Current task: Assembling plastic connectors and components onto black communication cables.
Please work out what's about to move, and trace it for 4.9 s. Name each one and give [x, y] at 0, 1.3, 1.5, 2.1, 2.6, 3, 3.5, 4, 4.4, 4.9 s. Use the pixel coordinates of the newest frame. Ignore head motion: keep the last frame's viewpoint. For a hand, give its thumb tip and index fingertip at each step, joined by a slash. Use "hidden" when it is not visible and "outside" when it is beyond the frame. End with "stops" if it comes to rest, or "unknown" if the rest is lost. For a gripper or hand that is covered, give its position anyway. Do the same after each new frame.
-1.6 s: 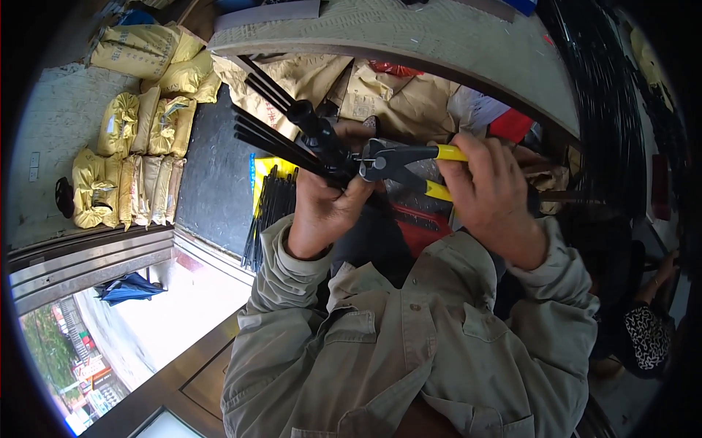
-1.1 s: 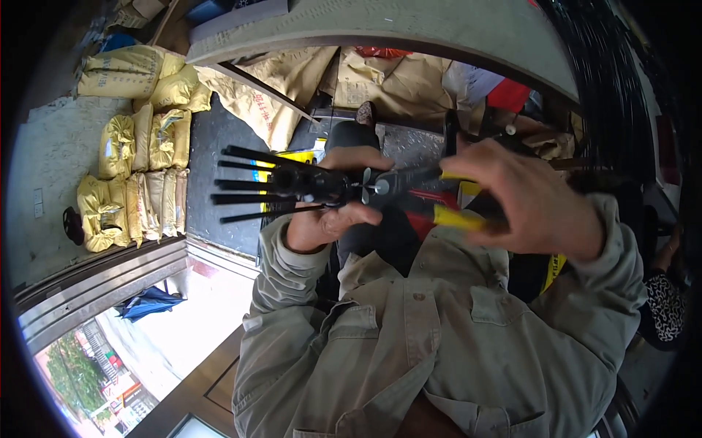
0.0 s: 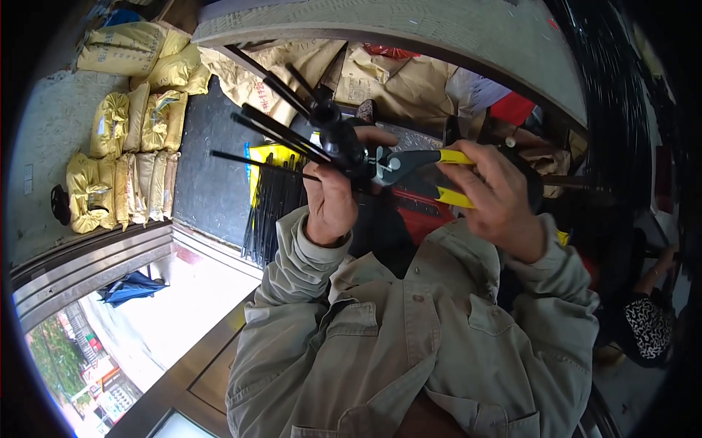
yellow-handled end-cutting pliers: [433, 175] [448, 160] [435, 171] outside outside outside [498, 52] [566, 128] [542, 128] [453, 106]
bundle of black rods with connector: [335, 148] [322, 128] [318, 128] [321, 131] [305, 123] [299, 118] [368, 112] [407, 149] [388, 151] [351, 140]
left hand: [317, 172]/[382, 135] [288, 148]/[364, 128] [299, 151]/[362, 131] [319, 141]/[360, 121] [296, 140]/[348, 120] [292, 130]/[337, 113] [349, 124]/[402, 124] [395, 182]/[431, 143] [373, 179]/[413, 143] [353, 168]/[380, 134]
right hand: [459, 190]/[449, 169] [461, 194]/[461, 174] [443, 199]/[442, 173] outside outside outside [430, 120]/[427, 111] [452, 176]/[455, 160] [428, 172]/[435, 159] [411, 163]/[410, 147]

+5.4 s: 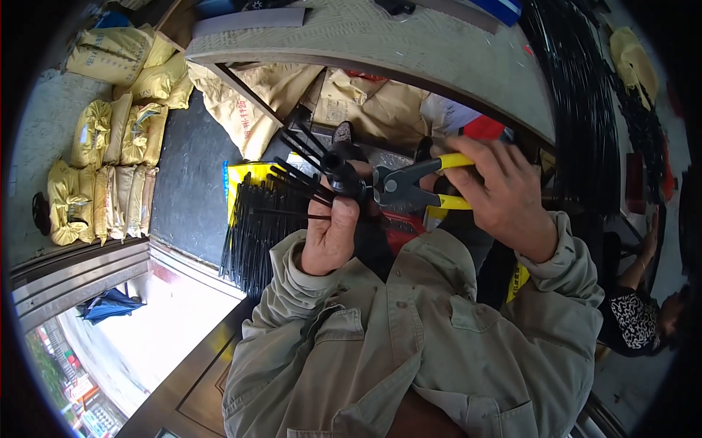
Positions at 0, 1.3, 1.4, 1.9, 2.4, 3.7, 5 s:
yellow-handled end-cutting pliers: [432, 182] [456, 209] [455, 208] [474, 88] [496, 72] stops
bundle of black rods with connector: [338, 181] [352, 200] [353, 199] [339, 168] [359, 167] [487, 180] [483, 163]
left hand: [340, 203]/[368, 173] [358, 234]/[390, 196] [360, 232]/[391, 196] [364, 186]/[369, 155] [210, 131]/[224, 124] [462, 187]/[479, 165] [450, 170]/[459, 143]
right hand: [467, 180]/[458, 163] [487, 230]/[469, 214] [486, 228]/[467, 211] [487, 123]/[491, 103] [432, 234]/[427, 173] [511, 189]/[471, 141] [479, 165]/[471, 129]

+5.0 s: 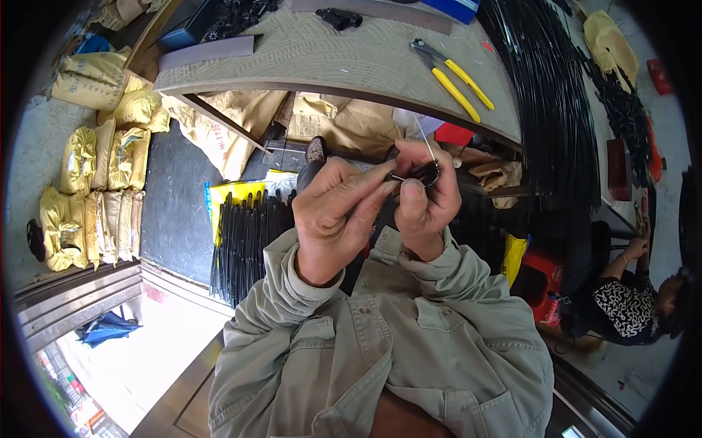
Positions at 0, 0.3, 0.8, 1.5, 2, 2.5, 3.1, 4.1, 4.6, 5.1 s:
bundle of black rods with connector: [417, 176] [414, 175] [406, 171] [354, 190] [342, 195] [307, 198] [292, 173] [411, 152] [395, 140] [378, 140]
black round plastic cap: hidden hidden hidden hidden hidden hidden outside [427, 135] [399, 124] [380, 124]
left hand: [384, 187]/[387, 160] [382, 191]/[386, 163] [376, 191]/[385, 166] [349, 200]/[347, 168] [346, 199]/[340, 177] [321, 210]/[325, 194] [311, 184]/[317, 166] [428, 161]/[415, 128] [392, 157]/[382, 125] [375, 153]/[363, 117]
right hand: [409, 180]/[405, 143] [407, 181]/[408, 140] [391, 177]/[396, 144] [372, 200]/[368, 182] [360, 209]/[377, 198] [341, 115]/[337, 111] [272, 4]/outside [433, 131]/[437, 110] [410, 144]/[420, 119] [402, 137]/[418, 107]

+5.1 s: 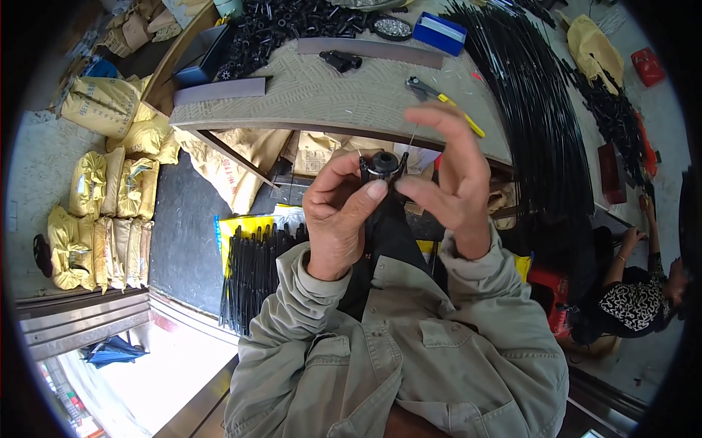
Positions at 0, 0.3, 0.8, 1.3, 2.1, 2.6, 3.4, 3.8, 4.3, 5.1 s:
bundle of black rods with connector: [382, 177] [367, 206] [343, 238] [317, 265] [321, 230] [300, 270] [322, 282] [312, 269] [322, 258] [311, 249]
black round plastic cap: [383, 163] [370, 195] [345, 227] [317, 259] [318, 222] [269, 274] [309, 284] [307, 266] [316, 256] [307, 246]
left hand: [380, 188]/[368, 158] [364, 219]/[360, 185] [336, 245]/[338, 217] [306, 276]/[317, 252] [312, 234]/[307, 207] [279, 277]/[268, 241] [330, 299]/[327, 266] [328, 286]/[330, 252] [326, 268]/[332, 242] [293, 255]/[325, 234]
right hand: [401, 174]/[413, 147] [381, 223]/[379, 200] [350, 254]/[355, 233] [339, 268]/[340, 251] [331, 237]/[332, 218] [316, 267]/[308, 254] [332, 273]/[324, 264] [357, 247]/[356, 221] [344, 265]/[357, 246] [436, 108]/[451, 102]

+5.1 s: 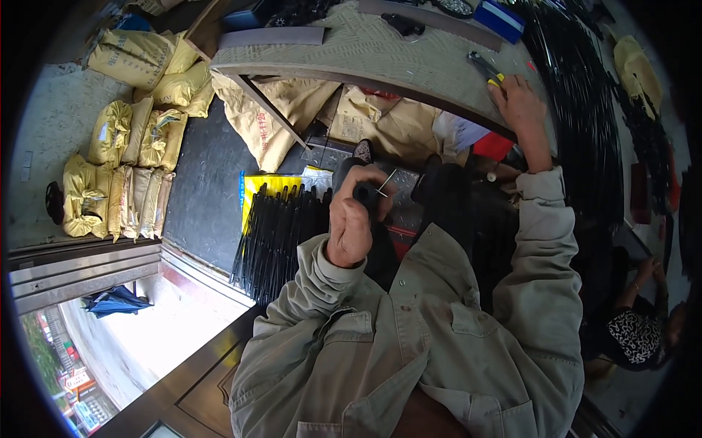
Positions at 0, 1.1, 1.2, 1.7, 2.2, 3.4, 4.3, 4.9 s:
yellow-handled end-cutting pliers: [497, 81] [438, 199] [439, 200] [448, 240] [449, 230] [442, 175] outside [457, 108]
bundle of black rods with connector: [367, 197] [371, 199] [371, 200] [393, 242] [391, 233] [366, 171] [383, 175] [373, 161]
black round plastic cap: [363, 193] [365, 196] [366, 196] [386, 241] [386, 232] [364, 167] [381, 169] [369, 157]
left hand: [350, 198]/[382, 185] [370, 203]/[376, 184] [374, 205]/[380, 180] [411, 280]/[428, 221] [415, 268]/[419, 212] [340, 164]/[388, 165] [374, 163]/[400, 164] [347, 151]/[387, 156]
right hand: [492, 87]/[507, 85] [445, 189]/[449, 184] [444, 198]/[452, 187] [464, 277]/[457, 218] [475, 240]/[463, 209] [454, 202]/[440, 222] [461, 16]/[468, 10] [410, 147]/[415, 141]

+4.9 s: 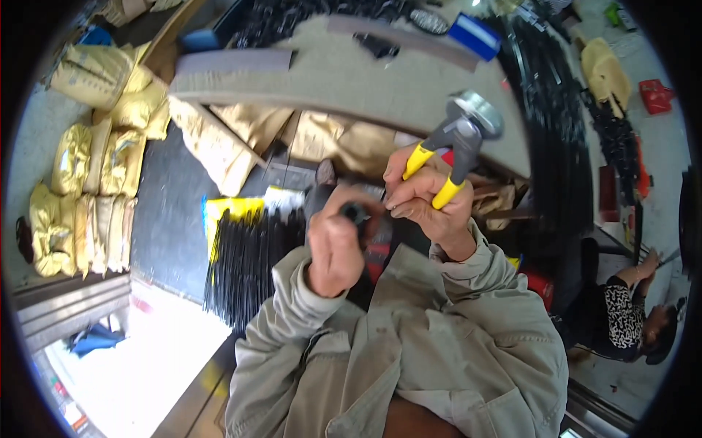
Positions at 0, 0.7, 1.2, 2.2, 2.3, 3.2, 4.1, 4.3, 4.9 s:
yellow-handled end-cutting pliers: [444, 155] [468, 220] [444, 190] [412, 226] [413, 226] [432, 253] [478, 93] [489, 106] [496, 95]
bundle of black rods with connector: [356, 217] [398, 257] [364, 255] [331, 254] [331, 253] [348, 272] [150, 357] [171, 270] hidden
black round plastic cap: [352, 212] [397, 252] [363, 250] [327, 251] [327, 251] [343, 268] outside [165, 265] hidden
left hand: [330, 211]/[368, 205] [387, 267]/[406, 235] [356, 269]/[373, 231] [316, 267]/[345, 228] [315, 264]/[345, 230] [322, 283]/[369, 251] outside/[117, 403] [167, 281]/[165, 260] [364, 224]/[348, 205]
right hand: [398, 203]/[400, 192] [411, 262]/[421, 247] [379, 259]/[383, 245] [439, 215]/[438, 198] [444, 218]/[441, 202] [455, 279]/[457, 272] [483, 103]/[483, 89] [497, 104]/[498, 90] [508, 92]/[511, 87]

